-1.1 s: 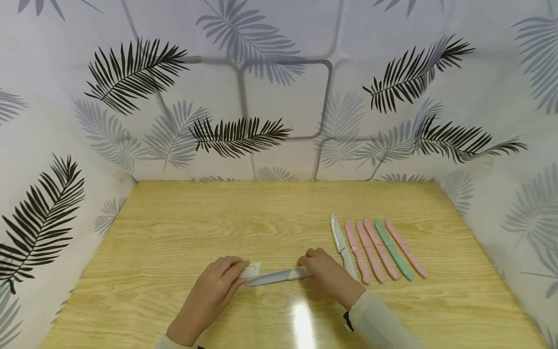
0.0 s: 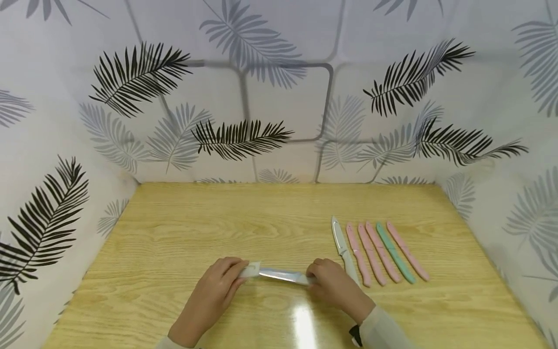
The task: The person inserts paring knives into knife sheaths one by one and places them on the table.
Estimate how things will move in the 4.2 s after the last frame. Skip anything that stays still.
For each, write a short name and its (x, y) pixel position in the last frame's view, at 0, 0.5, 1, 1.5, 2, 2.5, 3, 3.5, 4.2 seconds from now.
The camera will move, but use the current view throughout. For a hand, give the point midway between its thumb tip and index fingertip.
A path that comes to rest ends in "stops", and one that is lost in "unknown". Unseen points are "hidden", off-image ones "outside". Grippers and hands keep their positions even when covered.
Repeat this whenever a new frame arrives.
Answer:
white-handled paring knife: (302, 278) (306, 277) (304, 279) (302, 278) (299, 277) (296, 278) (292, 280) (292, 284) (387, 250)
white knife sheath: (248, 270) (249, 261) (249, 263) (263, 275) (267, 273) (273, 276) (276, 278) (277, 282) (365, 228)
left hand: (252, 262) (252, 255) (253, 257) (268, 265) (270, 265) (275, 267) (277, 269) (279, 273) (259, 268)
right hand: (308, 274) (315, 278) (314, 281) (313, 276) (308, 273) (303, 273) (299, 276) (298, 282) (383, 254)

